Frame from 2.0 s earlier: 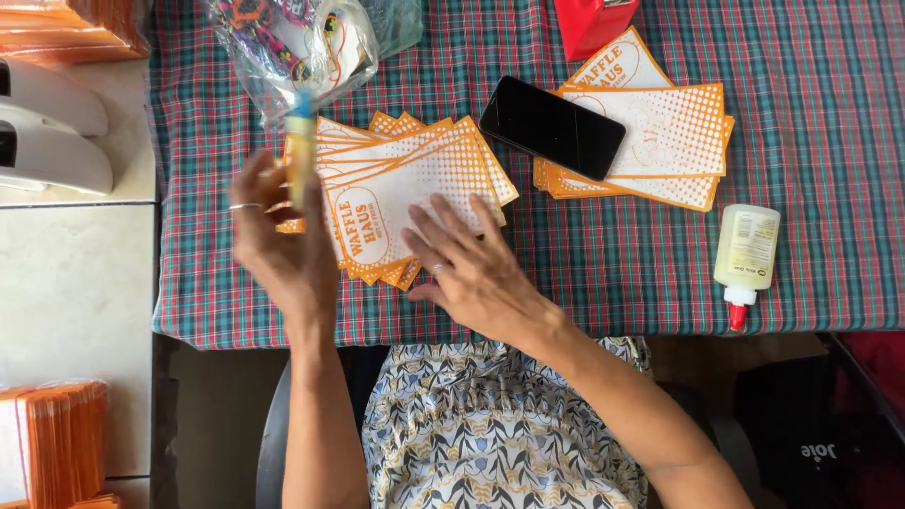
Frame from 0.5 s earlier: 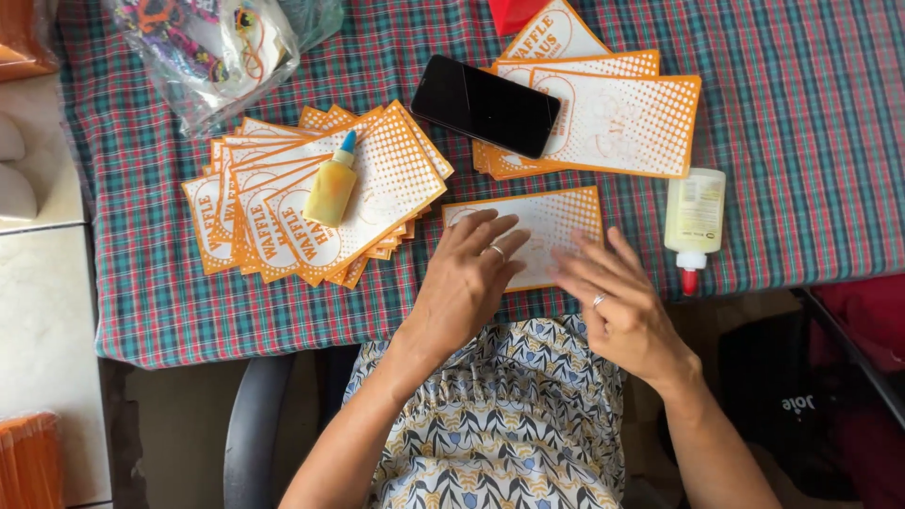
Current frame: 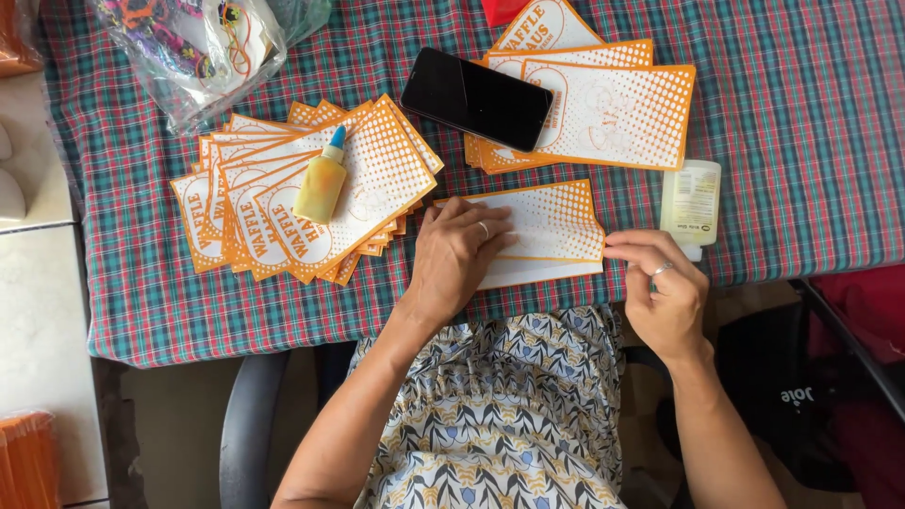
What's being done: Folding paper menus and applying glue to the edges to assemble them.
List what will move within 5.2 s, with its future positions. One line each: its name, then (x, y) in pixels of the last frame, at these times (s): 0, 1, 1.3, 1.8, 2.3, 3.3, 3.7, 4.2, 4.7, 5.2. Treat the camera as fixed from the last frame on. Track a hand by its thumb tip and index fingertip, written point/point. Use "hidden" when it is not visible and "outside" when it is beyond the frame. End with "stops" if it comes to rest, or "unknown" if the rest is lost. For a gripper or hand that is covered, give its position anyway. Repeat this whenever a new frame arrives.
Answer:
large glue bottle with red tip: (690, 209) (690, 209) (686, 221) (726, 234) (675, 203) (685, 216) (664, 235) (661, 206) (691, 262) (604, 284)
orange and white Waffle Haus paper menu: (520, 233) (520, 227) (516, 233) (514, 230) (517, 224) (517, 213) (514, 216) (513, 218) (513, 219) (510, 228)
left hand: (513, 235)/(511, 225) (513, 258)/(527, 271) (562, 250)/(539, 218) (560, 258)/(542, 201) (565, 256)/(545, 198) (559, 253)/(545, 195) (559, 254)/(546, 195) (563, 275)/(545, 198) (562, 275)/(542, 202) (555, 234)/(545, 222)
right hand: (638, 255)/(599, 248) (661, 209)/(679, 193) (672, 227)/(693, 186) (703, 239)/(769, 219) (652, 206)/(704, 187) (658, 216)/(720, 196) (640, 237)/(681, 214) (637, 206)/(682, 184) (673, 265)/(712, 242) (585, 287)/(625, 265)

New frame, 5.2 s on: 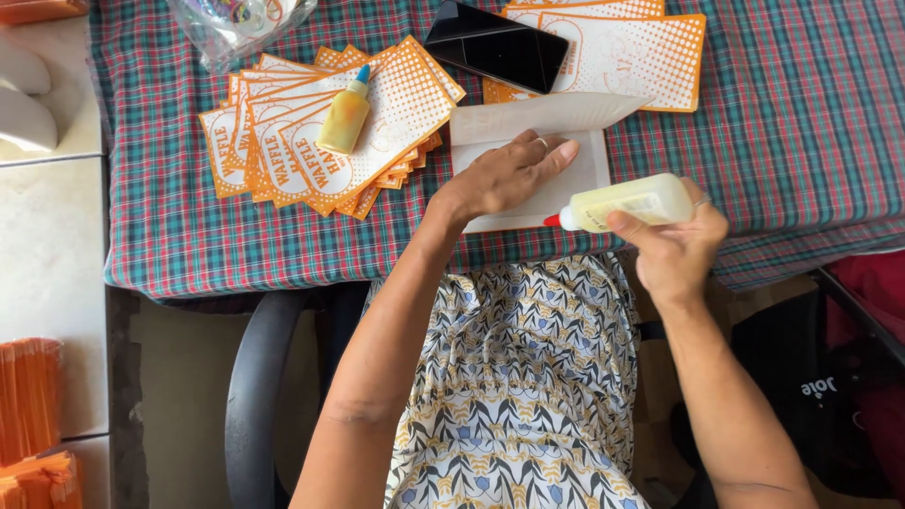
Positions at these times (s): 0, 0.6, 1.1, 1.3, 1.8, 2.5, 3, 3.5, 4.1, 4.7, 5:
small yellow glue bottle with blue cap: (345, 116) (345, 116) (345, 116) (345, 116) (345, 116) (345, 116) (345, 116) (292, 94) (342, 103) (333, 119) (333, 119)
large glue bottle with red tip: (626, 205) (658, 171) (709, 152) stops
orange and white Waffle Haus paper menu: (530, 165) (533, 176) (535, 176) (530, 175) (532, 175) (534, 177) (532, 169) (482, 94) (350, 123) stops
orange and white Waffle Haus paper menu: (619, 62) (619, 62) (619, 62) (619, 62) (619, 62) (619, 62) (619, 62) (619, 62) (622, 58) (542, 187) (540, 188)
left hand: (580, 140)/(566, 154) (568, 169)/(566, 186) (490, 229)/(492, 219) (484, 231)/(488, 217) (486, 222)/(487, 217) (574, 208)/(523, 140) (549, 217)/(514, 151) (280, 103)/(262, 80) (367, 123)/(343, 102) (519, 178)/(524, 159) (520, 197)/(520, 175)
right hand: (606, 213)/(646, 188) (655, 178)/(708, 139) (648, 168)/(646, 181) (599, 214)/(595, 203) (596, 210)/(587, 172) (602, 212)/(593, 126) (536, 250)/(547, 156) (572, 95)/(538, 59) (612, 128)/(591, 49) (585, 222)/(532, 205) (668, 206)/(631, 168)

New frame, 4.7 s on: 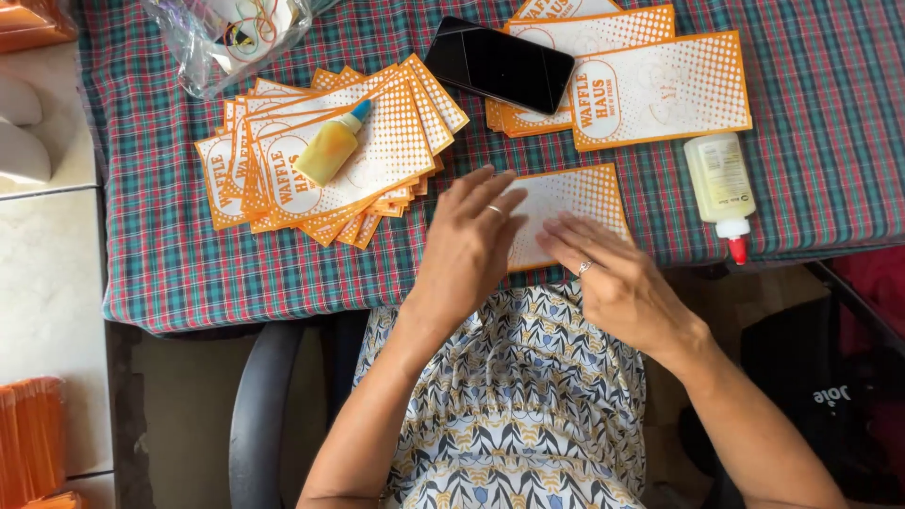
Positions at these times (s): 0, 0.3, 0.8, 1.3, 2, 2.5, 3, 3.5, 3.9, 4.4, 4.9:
large glue bottle with red tip: (721, 185) (721, 185) (721, 185) (743, 178) (687, 186) (682, 162) (706, 221) (587, 255) (533, 256) (706, 192) (707, 191)
orange and white Waffle Haus paper menu: (544, 219) (544, 215) (554, 211) (533, 210) (525, 206) (526, 198) (524, 197) (522, 193) (521, 187) (534, 219) (531, 218)
left hand: (520, 214)/(525, 193) (522, 227)/(521, 204) (613, 287)/(569, 257) (593, 231)/(563, 175) (588, 239)/(569, 161) (587, 240)/(566, 167) (584, 239)/(565, 169) (549, 187)/(566, 179) (543, 183)/(554, 203) (521, 281)/(509, 286) (477, 265)/(480, 263)
right hand: (590, 258)/(534, 242) (677, 240)/(638, 203) (630, 218)/(595, 214) (702, 201)/(735, 155) (662, 199)/(697, 170) (655, 171)/(700, 138) (680, 237)/(711, 210) (564, 272)/(593, 237) (517, 279)/(529, 251) (711, 184)/(743, 136) (599, 253)/(586, 251)

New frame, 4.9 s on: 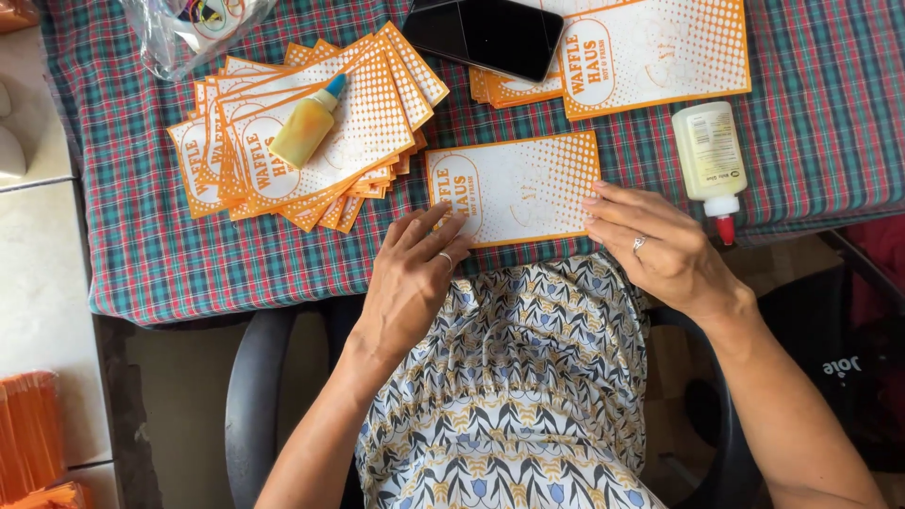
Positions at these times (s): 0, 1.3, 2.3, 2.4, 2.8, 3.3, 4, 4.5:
small yellow glue bottle with blue cap: (305, 127) (305, 127) (124, 103) (116, 87) (322, 115) (306, 121) (315, 131) (315, 131)
orange and white Waffle Haus paper menu: (515, 191) (515, 190) (330, 83) (321, 128) (331, 129) stops
orange and white Waffle Haus paper menu: (655, 55) (655, 55) (655, 55) (655, 55) (655, 46) (668, 58) (527, 190) (534, 188)
left hand: (466, 243)/(469, 241) (479, 191)/(431, 147) (131, 121)/(73, 104) (133, 107)/(70, 85) (338, 123)/(297, 87) (406, 119)/(386, 81) (516, 219)/(515, 192) (521, 184)/(512, 181)
right hand: (594, 226)/(581, 224) (593, 233)/(586, 138) (416, 113)/(348, 67) (320, 208)/(328, 130) (626, 146)/(613, 53) (630, 103)/(634, 98) (640, 202)/(633, 173) (623, 213)/(600, 213)

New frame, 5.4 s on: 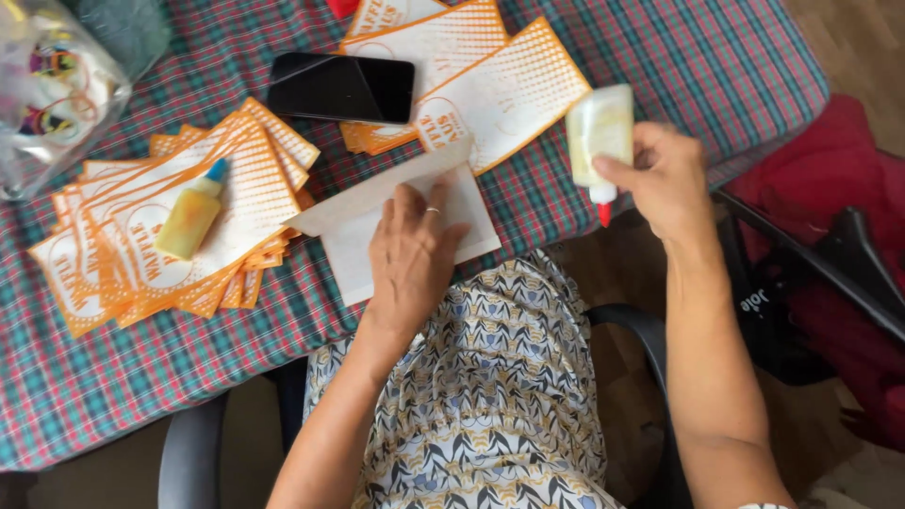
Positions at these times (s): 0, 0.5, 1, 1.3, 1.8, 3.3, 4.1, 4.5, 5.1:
large glue bottle with red tip: (601, 143) (577, 148) (535, 153) (537, 159) (553, 179) (541, 226) (600, 147) (587, 145) (587, 145)
orange and white Waffle Haus paper menu: (403, 226) (401, 204) (399, 206) (397, 204) (395, 197) (395, 200) (395, 233) (400, 230) (402, 224)
left hand: (462, 228)/(441, 188) (464, 227)/(437, 175) (463, 233)/(437, 178) (472, 247)/(437, 175) (474, 250)/(437, 178) (444, 218)/(452, 182) (461, 288)/(463, 287) (391, 289)/(387, 278) (381, 283)/(384, 279)
right hand: (594, 161)/(612, 139) (552, 165)/(590, 118) (508, 169)/(543, 132) (512, 172)/(545, 136) (534, 192)/(561, 152) (520, 240)/(551, 215) (604, 143)/(630, 130) (587, 142)/(591, 137) (491, 240)/(480, 240)

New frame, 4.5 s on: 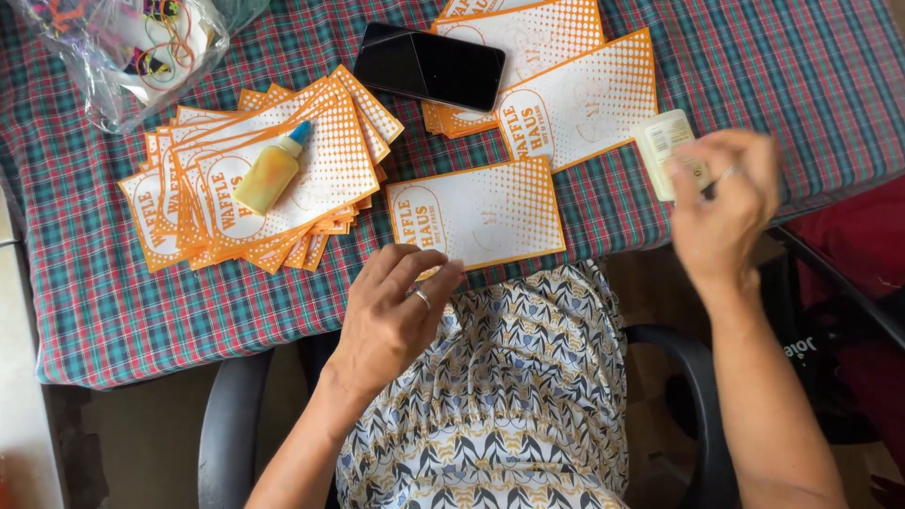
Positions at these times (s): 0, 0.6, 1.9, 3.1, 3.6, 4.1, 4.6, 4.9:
small yellow glue bottle with blue cap: (270, 174) (270, 174) (270, 174) (270, 174) (270, 174) (275, 183) (296, 112) (266, 111)
orange and white Waffle Haus paper menu: (475, 218) (471, 213) (477, 216) (430, 249) (189, 132) (159, 138) (210, 133) (266, 199)
orange and white Waffle Haus paper menu: (578, 102) (578, 102) (578, 102) (578, 102) (538, 162) (533, 156) stops
left hand: (456, 276)/(457, 265) (441, 268)/(444, 265) (528, 217)/(503, 211) (348, 296)/(408, 225) (163, 179)/(150, 133) (139, 179)/(129, 139) (188, 167)/(175, 134) (326, 244)/(280, 174)
right hand: (675, 156)/(681, 151) (559, 242)/(548, 241) (557, 255)/(533, 163) (551, 241)/(565, 161) (473, 277)/(480, 239) (278, 190)/(259, 173) (314, 122)/(292, 96) (292, 121)/(267, 76)

